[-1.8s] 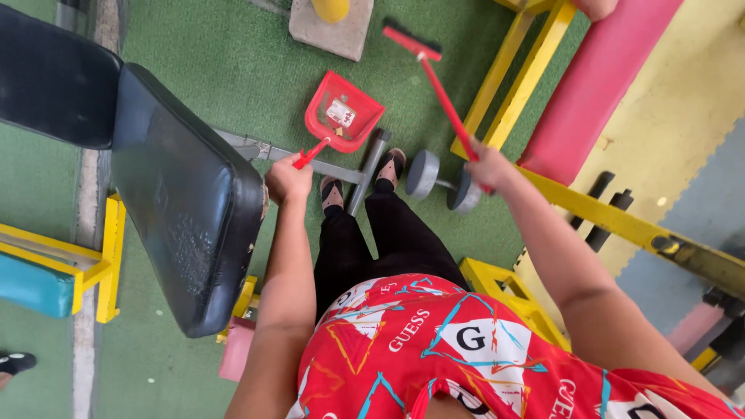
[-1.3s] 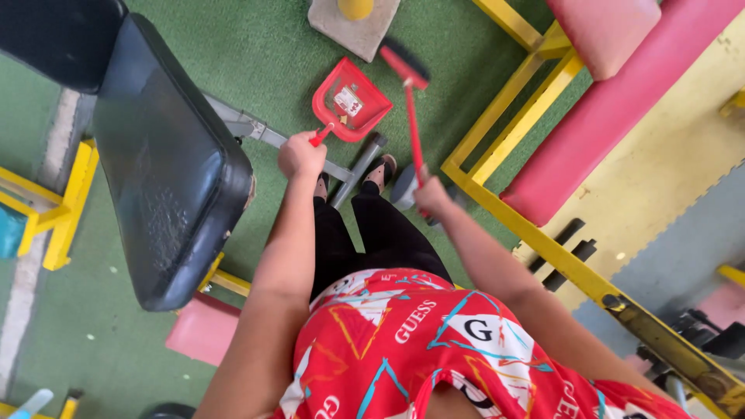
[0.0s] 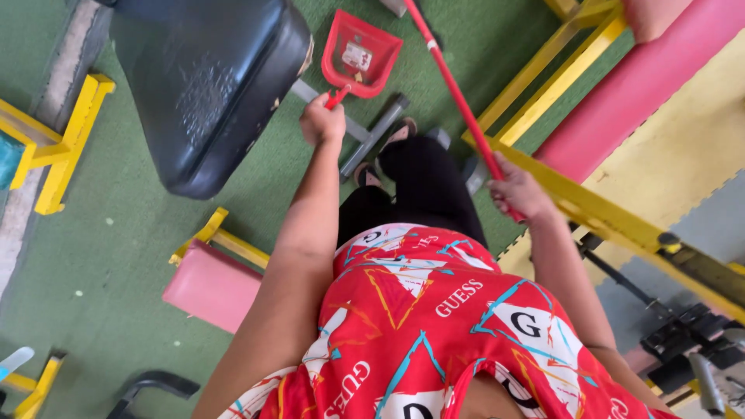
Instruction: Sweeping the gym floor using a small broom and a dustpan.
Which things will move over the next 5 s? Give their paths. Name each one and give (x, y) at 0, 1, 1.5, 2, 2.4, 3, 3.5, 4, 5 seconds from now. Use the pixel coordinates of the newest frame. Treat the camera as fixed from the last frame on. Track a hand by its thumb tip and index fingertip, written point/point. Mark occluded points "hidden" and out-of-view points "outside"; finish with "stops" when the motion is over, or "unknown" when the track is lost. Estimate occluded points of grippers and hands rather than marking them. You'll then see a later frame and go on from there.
red long-handled dustpan: (359, 58) (320, 15) (321, 15) (323, 19) (327, 13) outside (328, 10) (341, 21) (363, 62)
small red broom: (448, 76) outside outside outside outside outside outside outside outside
left hand: (338, 104)/(328, 94) (337, 92)/(321, 98) (325, 75)/(309, 82) (355, 78)/(340, 77) (371, 63)/(371, 75) (358, 47)/(357, 64) (373, 67)/(374, 78) (373, 62)/(366, 66) (397, 74)/(388, 81)
right hand: (489, 187)/(495, 152) outside outside outside outside outside outside outside outside

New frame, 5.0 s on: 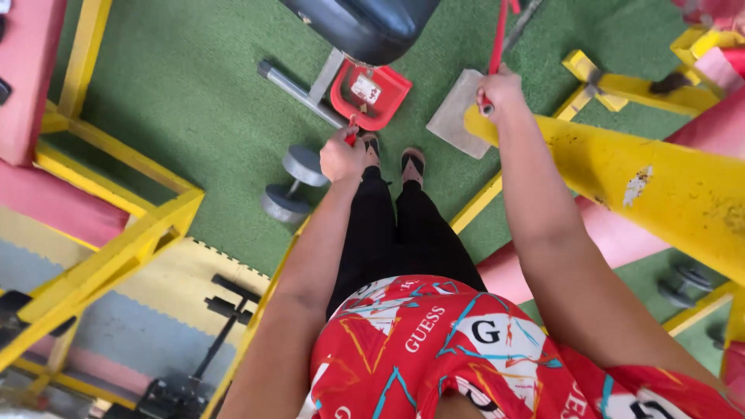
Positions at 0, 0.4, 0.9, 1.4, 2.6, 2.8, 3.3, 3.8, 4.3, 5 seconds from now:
red long-handled dustpan: (368, 94) (365, 81) (358, 81) (364, 68) outside outside outside (450, 18) (419, 53) (392, 107)
small red broom: (501, 35) (413, 90) (484, 29) (457, 79) outside outside outside (485, 18) (518, 30) (430, 193)
left hand: (359, 132)/(352, 122) (363, 124)/(356, 115) (359, 123)/(354, 114) (363, 104)/(362, 96) (438, 32)/(431, 26) (438, 43)/(433, 47) (447, 52)/(437, 36) (432, 73)/(418, 55) (399, 86)/(394, 79) (344, 141)/(339, 135)
right hand: (482, 77)/(486, 65) (439, 168)/(436, 137) (471, 103)/(474, 89) (456, 151)/(456, 137) outside outside outside (472, 83)/(471, 78) (498, 76)/(509, 56) (438, 278)/(444, 257)

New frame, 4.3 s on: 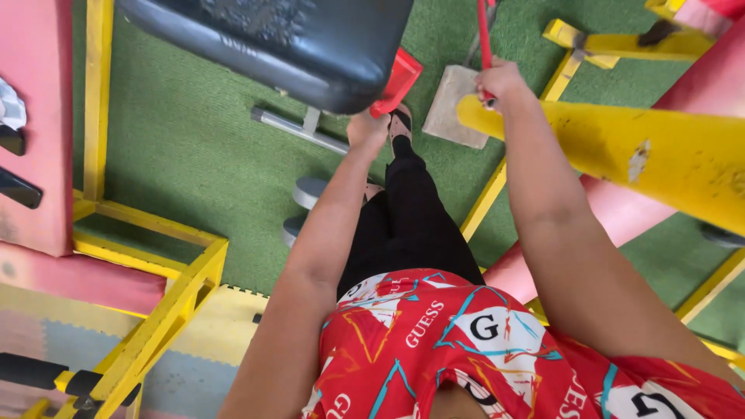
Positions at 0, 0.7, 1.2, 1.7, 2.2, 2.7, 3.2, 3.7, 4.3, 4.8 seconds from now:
red long-handled dustpan: (396, 81) (383, 137) (410, 193) (420, 206) (415, 192) (408, 193) (411, 189) (396, 186) (391, 198) (347, 221)
small red broom: (484, 37) (437, 210) (504, 262) (507, 254) (428, 239) (448, 242) (458, 262) (415, 235) (435, 236) (397, 251)
left hand: (384, 116)/(378, 110) (345, 179)/(339, 174) (363, 217)/(363, 203) (383, 229)/(383, 215) (379, 222)/(380, 210) (376, 219)/(376, 207) (375, 218)/(376, 205) (357, 220)/(346, 224) (343, 256)/(340, 259) (340, 311)/(345, 310)
right hand: (476, 83)/(482, 62) (465, 291)/(465, 268) (521, 299)/(524, 308) (506, 273)/(508, 279) (423, 288)/(424, 287) (412, 270)/(421, 270) (445, 310)/(449, 295) (408, 296)/(413, 278) (452, 287)/(455, 259) (456, 296)/(442, 263)

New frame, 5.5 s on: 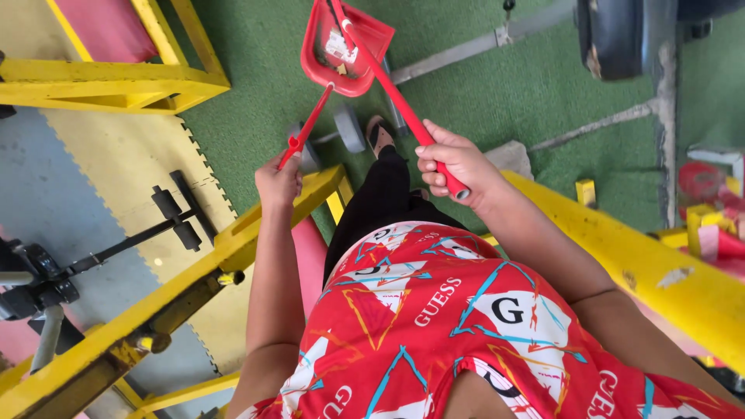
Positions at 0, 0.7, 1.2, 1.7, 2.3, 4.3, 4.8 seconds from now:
red long-handled dustpan: (343, 51) (262, 45) (249, 39) (250, 43) (221, 25) hidden hidden
small red broom: (384, 81) outside (314, 9) outside outside (265, 113) (259, 105)
left hand: (296, 155)/(299, 152) (221, 116)/(219, 116) (231, 94)/(229, 98) (236, 91)/(236, 100) (201, 86)/(199, 91) unknown
right hand: (423, 153)/(423, 121) outside (329, 67)/(329, 57) (356, 23)/(359, 2) (353, 6)/outside (281, 84)/(273, 91) (270, 78)/(273, 79)

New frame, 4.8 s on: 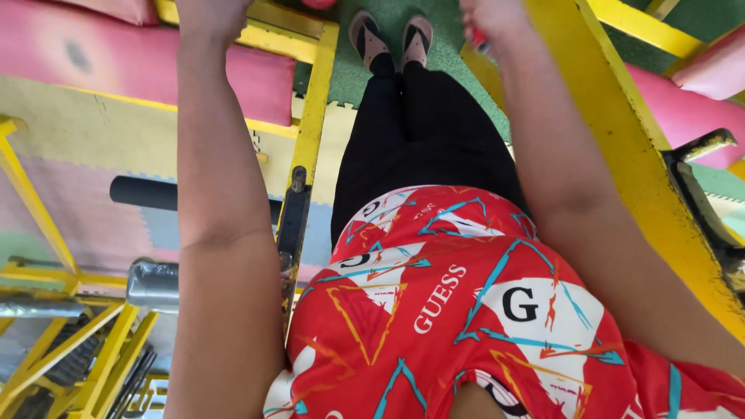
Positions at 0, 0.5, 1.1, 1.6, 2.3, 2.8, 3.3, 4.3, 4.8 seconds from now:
red long-handled dustpan: hidden (324, 13) (298, 1) (324, 43) (358, 96) (348, 124) (353, 127) (352, 117) (331, 150)
small red broom: (478, 38) (394, 37) (376, 33) (410, 53) (450, 50) (420, 56) (428, 92) (394, 107) (377, 97)
right hand: outside (411, 89)/(413, 43) (412, 93)/(408, 60) (423, 94)/(428, 49) (462, 77)/(460, 36) (447, 94)/(451, 58) (449, 125)/(446, 95) (428, 144)/(431, 136) (414, 122)/(413, 129)

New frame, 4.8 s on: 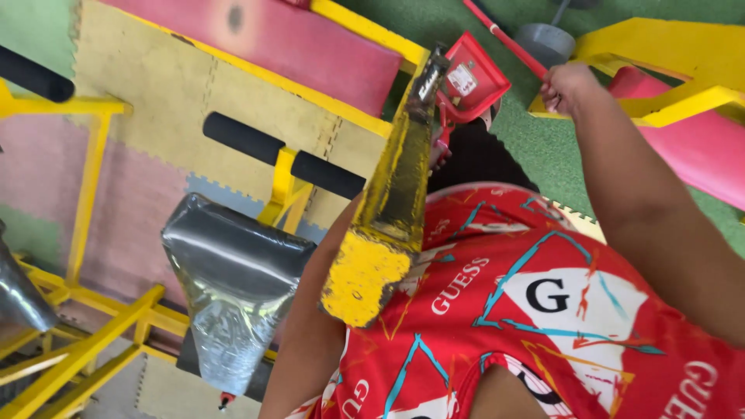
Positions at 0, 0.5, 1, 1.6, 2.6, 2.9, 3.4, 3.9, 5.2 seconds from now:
red long-handled dustpan: (468, 80) (456, 120) (469, 129) (490, 149) (503, 182) (511, 189) (566, 215) (606, 203) (645, 222)
small red broom: (514, 49) (520, 90) (526, 131) (573, 224) (584, 245) (538, 228) (644, 284) hidden (675, 282)
left hand: (445, 143)/(447, 119) (436, 163)/(440, 140) (447, 175)/(451, 148) (459, 179)/(457, 175) (471, 183)/(462, 184) (476, 183)/(469, 186) (526, 189)/(523, 190) (587, 183)/(578, 183) (616, 200)/(614, 195)
right hand: (546, 79)/(546, 81) (530, 131)/(529, 132) (528, 177)/(529, 158) (576, 278)/(576, 267) (570, 270)/(563, 273) (515, 255)/(510, 255) (624, 342)/(623, 323) unknown

